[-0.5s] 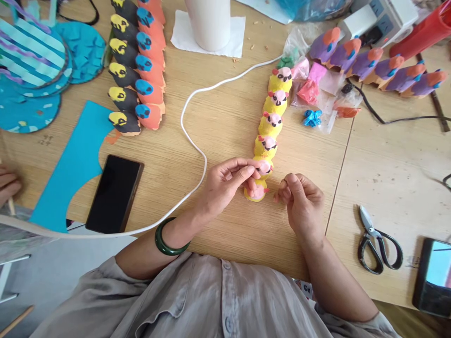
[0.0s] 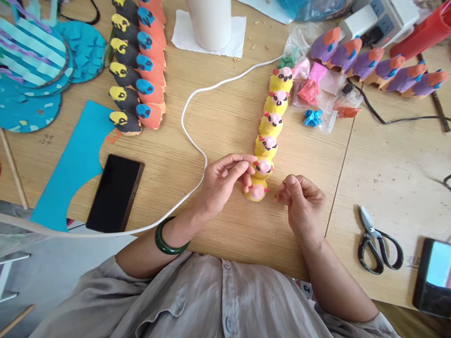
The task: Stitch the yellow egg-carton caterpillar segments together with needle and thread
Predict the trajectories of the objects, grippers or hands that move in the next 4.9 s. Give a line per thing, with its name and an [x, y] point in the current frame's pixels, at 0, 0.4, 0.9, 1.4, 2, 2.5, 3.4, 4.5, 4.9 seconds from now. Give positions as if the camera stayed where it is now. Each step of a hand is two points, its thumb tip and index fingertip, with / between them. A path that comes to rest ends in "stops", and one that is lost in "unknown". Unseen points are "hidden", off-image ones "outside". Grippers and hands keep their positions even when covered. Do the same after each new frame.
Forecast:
left hand: [252, 162]/[256, 161] [271, 180]/[269, 179] [272, 186]/[273, 187] [275, 188]/[277, 182] [271, 185]/[276, 183] [270, 187]/[273, 186] [269, 185]/[275, 180] [270, 187]/[274, 185] [270, 186]/[275, 187]
right hand: [285, 175]/[281, 187] [282, 178]/[278, 190] [281, 181]/[270, 192] [277, 183]/[273, 191] [277, 182]/[273, 191] [275, 183]/[272, 192] [279, 181]/[277, 192] [274, 185]/[275, 182] [273, 188]/[271, 181]

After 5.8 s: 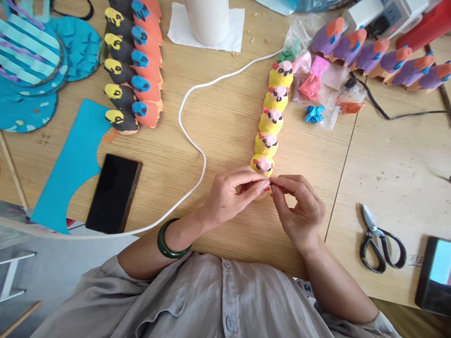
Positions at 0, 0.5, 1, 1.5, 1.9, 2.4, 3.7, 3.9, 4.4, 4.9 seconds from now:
tiny bit of black clay: [270, 181] [269, 182] [271, 182] [270, 182] [270, 180] [271, 177] [264, 173] [265, 173] [265, 172] hidden
left hand: [270, 184]/[273, 187] [270, 181]/[270, 187] [270, 186]/[275, 184] [269, 185]/[275, 182] [266, 179]/[270, 180] [262, 171]/[265, 173] [264, 172]/[257, 167] [264, 172]/[256, 167] [263, 172]/[257, 168] [266, 175]/[257, 164]
right hand: [272, 187]/[267, 181] [272, 187]/[268, 181] [273, 188]/[272, 182] [274, 186]/[270, 182] [275, 185]/[267, 178] [274, 180]/[272, 177] [266, 175]/[267, 185] [265, 175]/[267, 185] [267, 174]/[267, 183] [276, 172]/[271, 182]

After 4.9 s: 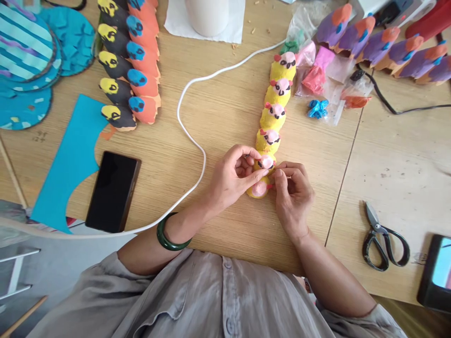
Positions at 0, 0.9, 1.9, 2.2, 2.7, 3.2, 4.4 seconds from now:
tiny bit of black clay: hidden hidden [281, 184] [276, 196] [272, 189] stops
left hand: [268, 172]/[259, 161] [249, 160]/[259, 142] [273, 194]/[281, 180] [275, 198]/[280, 197] [271, 189]/[274, 190] [273, 189]/[271, 190] [270, 186]/[268, 191]
right hand: [278, 170]/[273, 180] [284, 174]/[281, 167] [283, 183]/[281, 191] [278, 192]/[275, 202] [273, 191]/[270, 187] [273, 191]/[272, 184] [270, 189]/[266, 186]

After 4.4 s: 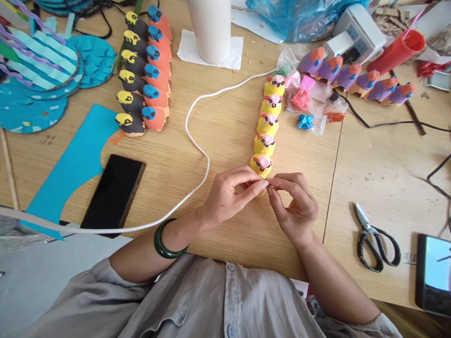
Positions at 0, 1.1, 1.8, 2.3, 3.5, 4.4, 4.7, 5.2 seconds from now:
small clear bag of black clay: [335, 102] [335, 102] [335, 102] [335, 102] [335, 102] [343, 110] [290, 162] [287, 164]
left hand: [268, 183]/[267, 189] [262, 173]/[265, 179] [271, 191]/[278, 189] [258, 168]/[258, 167] [253, 152]/[252, 150] [250, 157]/[255, 155] [278, 173]/[274, 172] [292, 167]/[276, 173]
right hand: [268, 187]/[265, 183] [280, 181]/[276, 193] [273, 185]/[272, 205] [292, 177]/[274, 186] [317, 143]/[300, 149] [355, 98]/[343, 104] [306, 154]/[298, 155] [285, 178]/[289, 171]

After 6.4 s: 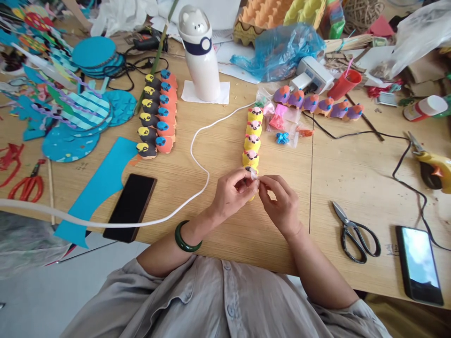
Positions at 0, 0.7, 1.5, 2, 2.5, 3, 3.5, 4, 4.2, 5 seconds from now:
small clear bag of black clay: [254, 177] [259, 181] [268, 181] [264, 180] [263, 180] [261, 186] [262, 186] [257, 195] [260, 196] [269, 202]
left hand: [260, 181]/[253, 187] [257, 191]/[249, 199] [262, 177]/[261, 179] [267, 188]/[257, 181] [259, 181]/[258, 177] [254, 182]/[259, 186] [256, 185]/[255, 188] [255, 192]/[252, 203] [258, 193]/[252, 205] [261, 208]/[264, 213]
right hand: [263, 184]/[254, 182] [268, 182]/[257, 174] [264, 176]/[262, 177] [269, 180]/[265, 181] [264, 180]/[266, 181] [263, 177]/[268, 178] [266, 175]/[266, 177] [258, 181]/[264, 179] [258, 181]/[265, 180] [257, 182]/[261, 180]

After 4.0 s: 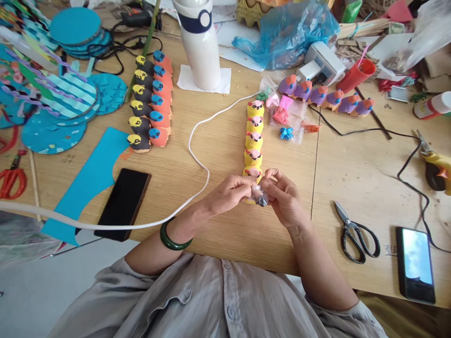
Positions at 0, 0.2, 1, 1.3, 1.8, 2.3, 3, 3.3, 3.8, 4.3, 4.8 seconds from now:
small clear bag of black clay: [259, 195] [262, 196] [272, 204] [261, 178] [259, 173] [259, 172] [251, 166] [253, 166] [250, 160] [229, 149] [226, 149]
small lump of black clay: hidden hidden hidden hidden hidden hidden hidden [275, 170] [301, 163] [280, 176] hidden
left hand: [257, 192]/[253, 204] [260, 193]/[254, 205] [264, 210]/[267, 215] [264, 176]/[258, 197] [264, 171]/[244, 202] [259, 167]/[244, 195] [257, 168]/[252, 182] [257, 169]/[259, 183] [248, 158]/[259, 172] [233, 151]/[243, 152] [234, 154]/[238, 156]
right hand: [261, 180]/[267, 177] [261, 181]/[268, 178] [260, 182]/[263, 179] [287, 172]/[275, 166] [270, 179]/[272, 173] [277, 174]/[279, 170] [269, 182]/[272, 163] [276, 174]/[273, 168] [294, 166]/[300, 157] [272, 175]/[273, 174] [262, 171]/[262, 174]

